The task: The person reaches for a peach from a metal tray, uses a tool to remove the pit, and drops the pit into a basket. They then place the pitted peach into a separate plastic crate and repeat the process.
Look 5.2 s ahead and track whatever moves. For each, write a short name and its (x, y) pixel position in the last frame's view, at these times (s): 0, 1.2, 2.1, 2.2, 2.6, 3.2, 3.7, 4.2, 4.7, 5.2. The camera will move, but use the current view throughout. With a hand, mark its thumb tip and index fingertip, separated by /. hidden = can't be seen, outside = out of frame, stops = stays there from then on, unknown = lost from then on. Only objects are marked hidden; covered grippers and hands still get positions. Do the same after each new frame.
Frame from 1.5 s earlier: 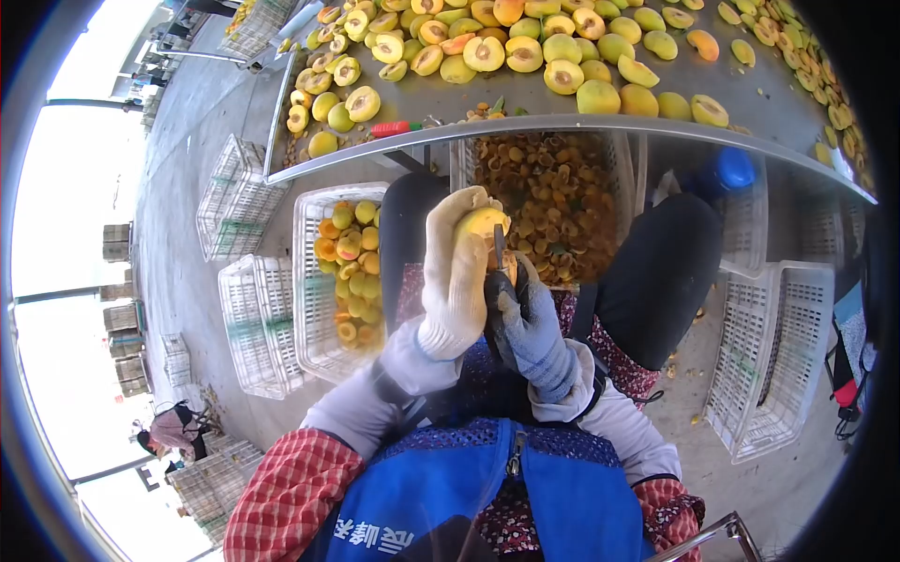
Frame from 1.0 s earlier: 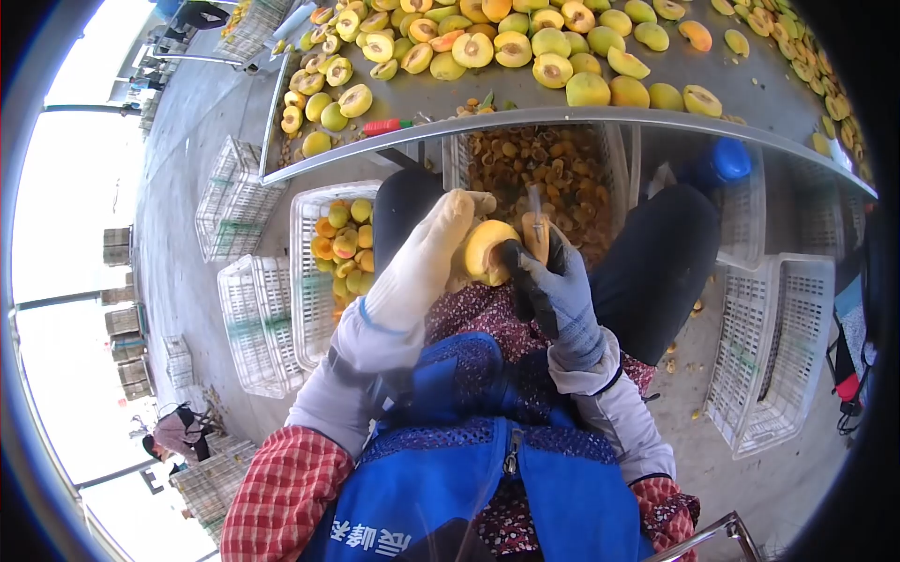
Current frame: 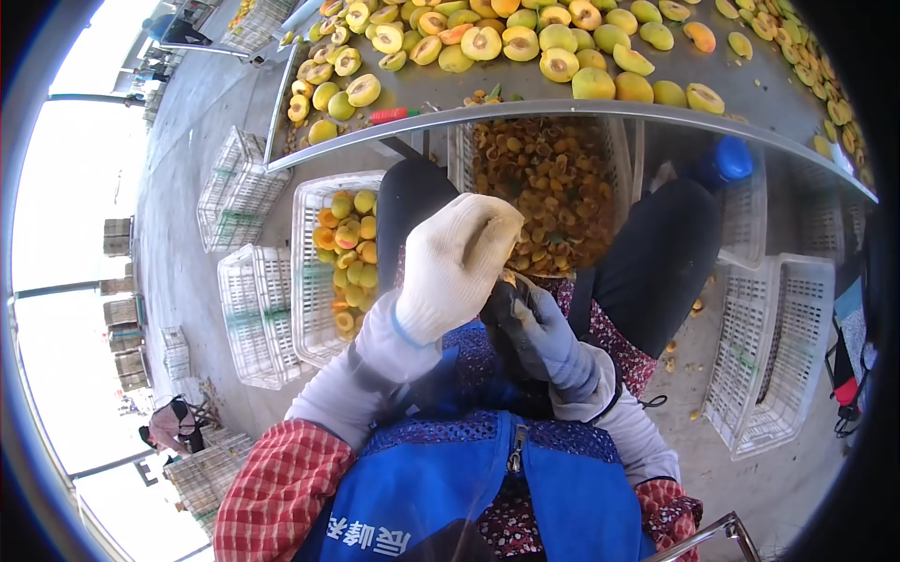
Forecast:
wooden-handled pitting tool: (508, 278) (530, 213) (503, 228) (507, 237) (523, 263) (533, 267) (515, 271) (542, 281) (515, 287) (514, 295)
green-yellow peach half: (363, 90) (382, 84) (479, 189) (482, 194) (505, 215) (523, 220) (527, 237) (537, 241) (516, 251) (529, 255)
left hand: (503, 225)/(511, 220) (393, 86)/(379, 69) (472, 181)/(484, 158) (478, 191)/(485, 163) (513, 212)/(526, 190) (534, 219)/(540, 205) (521, 229)/(535, 215) (545, 234)/(549, 213) (525, 244)/(530, 225) (533, 257)/(548, 235)
right hand: (491, 309)/(485, 278) (547, 208)/(515, 229) (487, 262)/(504, 226) (489, 272)/(508, 226) (506, 292)/(500, 254) (518, 286)/(504, 280) (505, 293)/(507, 260) (520, 295)/(514, 284) (506, 295)/(494, 296) (527, 284)/(507, 319)

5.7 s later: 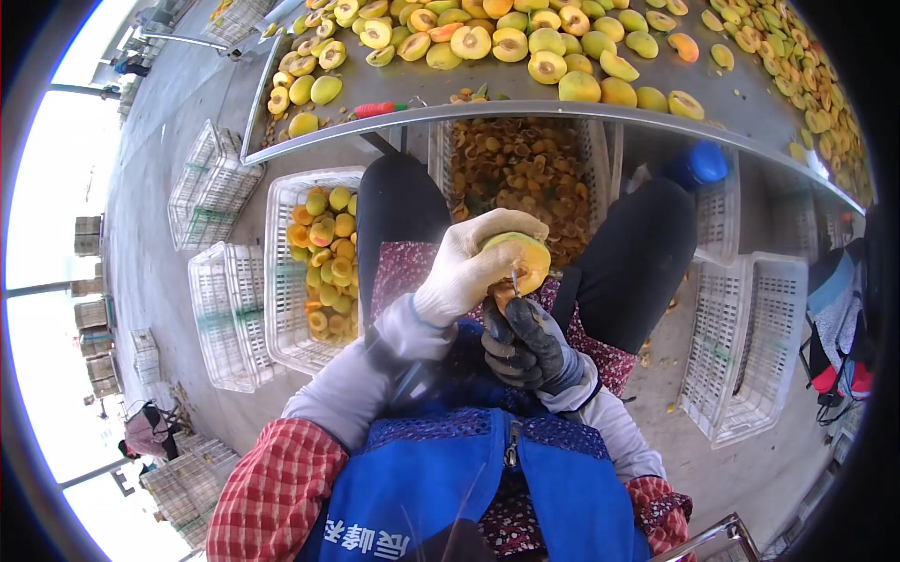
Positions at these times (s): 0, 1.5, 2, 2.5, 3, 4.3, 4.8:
wooden-handled pitting tool: (505, 294) (506, 184) (477, 209) (521, 206) (508, 234) (505, 266) (508, 275)
pale yellow-green peach half: (326, 90) (403, 105) (460, 183) (483, 227) (476, 216) (499, 233) (507, 243)
left hand: (518, 250)/(536, 234) (395, 87)/(398, 79) (444, 165)/(462, 154) (457, 171)/(483, 170) (443, 188)/(482, 184) (514, 216)/(514, 218) (524, 231)/(516, 236)
right hand: (514, 301)/(495, 317) (499, 190)/(486, 206) (477, 235)/(483, 205) (494, 231)/(502, 210) (504, 262)/(518, 238) (509, 284)/(491, 279) (500, 286)/(488, 280)

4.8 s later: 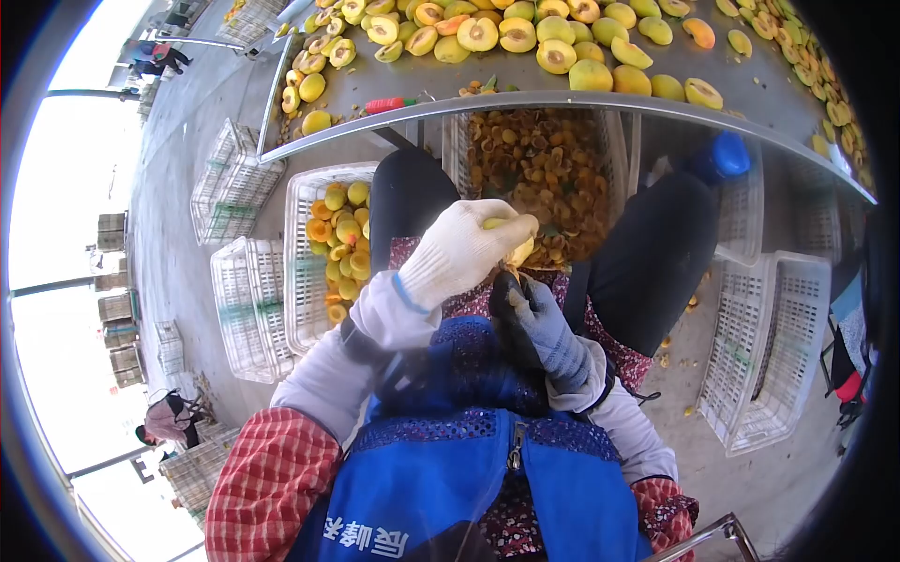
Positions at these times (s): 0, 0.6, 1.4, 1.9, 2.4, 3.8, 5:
wooden-handled pitting tool: (512, 274) (516, 276) (514, 259) (503, 227) (470, 190) (493, 241) (493, 258)
pale yellow-green peach half: (512, 240) (514, 232) (438, 226) hidden hidden hidden hidden
golden yellow peach half: (316, 124) (316, 124) (316, 124) (314, 119) (409, 158) (471, 213) (473, 224)
left hand: (526, 228)/(521, 233) (518, 223)/(532, 211) (413, 193)/(440, 200) (319, 108)/(296, 113) (380, 147)/(412, 114) (461, 217)/(468, 167) (466, 219)/(478, 191)
right hand: (503, 285)/(492, 279) (522, 262)/(493, 296) (536, 251)/(504, 283) (513, 212)/(489, 244) (476, 211)/(464, 206) (491, 275)/(477, 237) (484, 294)/(481, 253)

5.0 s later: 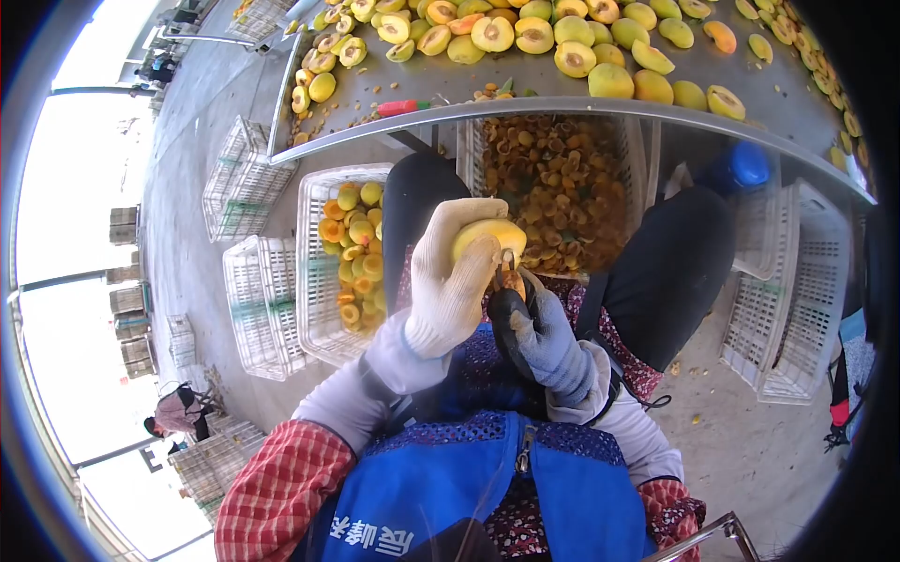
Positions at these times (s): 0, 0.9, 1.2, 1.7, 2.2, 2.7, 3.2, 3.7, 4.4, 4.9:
wooden-handled pitting tool: (509, 277) (520, 298) (516, 293) (518, 270) (531, 219) (577, 200) (583, 211) (580, 181) (513, 255) (527, 263)
golden yellow peach half: (489, 243) (520, 243) (531, 258) (362, 240) hidden hidden hidden hidden hidden hidden
orange peach half: outside outside outside outside outside outside (493, 48) (513, 97) (500, 212) (522, 224)
left hand: (483, 244)/(495, 213) (538, 243)/(550, 218) (524, 232)/(550, 224) (345, 213)/(367, 205) (512, 210)/(509, 206) outside (496, 61)/(473, 30) (498, 137)/(514, 59) (478, 216)/(493, 176) (544, 223)/(541, 205)
right hand: (499, 314)/(496, 271) (535, 269)/(500, 308) (538, 274)/(504, 318) (543, 257)/(512, 296) (542, 219)/(512, 248) (586, 201)/(557, 208) (591, 204)/(559, 216) (584, 194)/(565, 190) (501, 294)/(511, 251) (509, 288)/(501, 271)

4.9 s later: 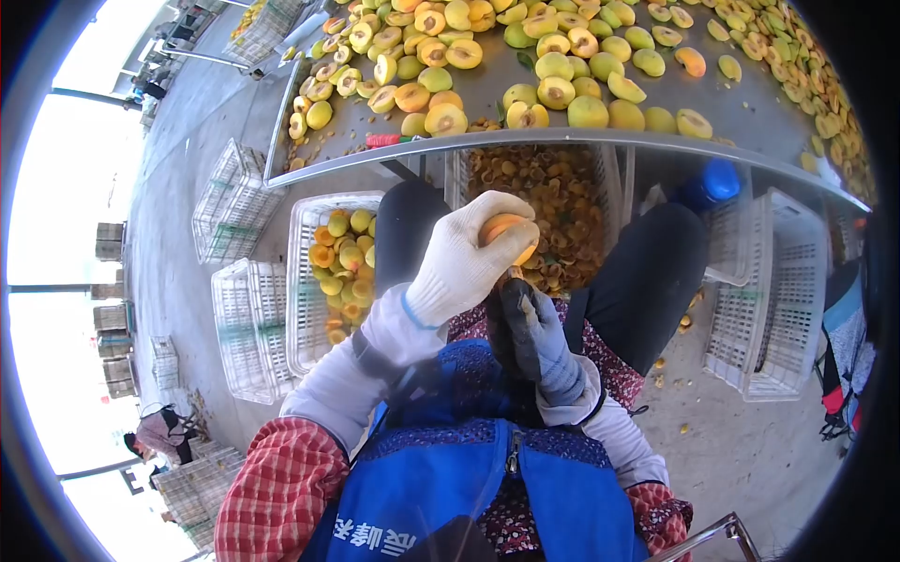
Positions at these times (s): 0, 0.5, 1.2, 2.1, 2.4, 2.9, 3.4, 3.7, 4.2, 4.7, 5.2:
wooden-handled pitting tool: (513, 275) (512, 289) (499, 297) (520, 270) (535, 247) (555, 187) (535, 208) (530, 236) (543, 248) (531, 281) (518, 287)
orange peach half: (509, 237) (515, 254) (505, 258) (308, 223) hidden hidden hidden hidden hidden hidden hidden
large yellow peach half: (446, 121) (446, 121) (446, 121) (446, 121) (457, 116) (511, 179) (488, 240) (478, 221) (490, 268) (487, 261) (504, 268)
left hand: (529, 234)/(525, 220) (515, 238)/(524, 235) (498, 232)/(508, 235) (323, 207)/(305, 201) (463, 122)/(440, 105) (499, 166)/(499, 150) (492, 233)/(494, 231) (477, 230)/(480, 200) (483, 244)/(503, 241) (475, 238)/(491, 227) (485, 248)/(505, 236)
right hand: (498, 297)/(490, 283) (533, 283)/(506, 314) (515, 288)/(490, 323) (532, 262)/(510, 283) (549, 240)/(523, 257) (544, 193)/(533, 192) (523, 224)/(516, 210) (514, 262)/(523, 223) (523, 277)/(538, 238) (522, 313)/(524, 289) (513, 316)/(528, 297)

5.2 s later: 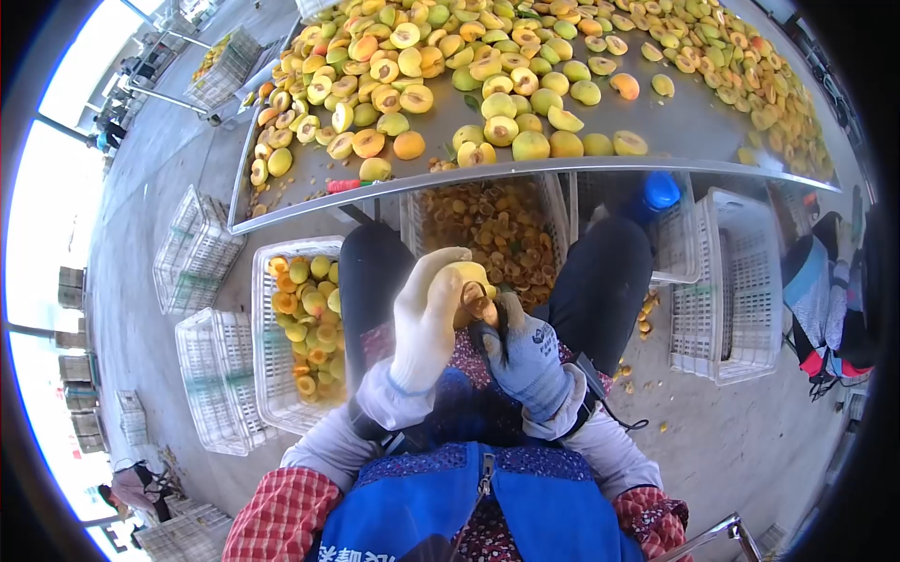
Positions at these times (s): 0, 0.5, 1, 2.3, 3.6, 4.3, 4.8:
large yellow peach half: (467, 288) (476, 282) (476, 280) (473, 281) (473, 284) (486, 285) (484, 289)
left hand: (449, 271)/(465, 260) (478, 276)/(484, 263) (483, 271)/(487, 268) (476, 280)/(472, 261) (479, 271)/(478, 262) (494, 284)/(492, 281) (489, 277)/(490, 280)
right hand: (480, 332)/(491, 313) (488, 333)/(497, 295) (485, 337)/(476, 316) (483, 331)/(491, 297) (490, 308)/(476, 325) (488, 323)/(480, 344) (490, 318)/(478, 339)

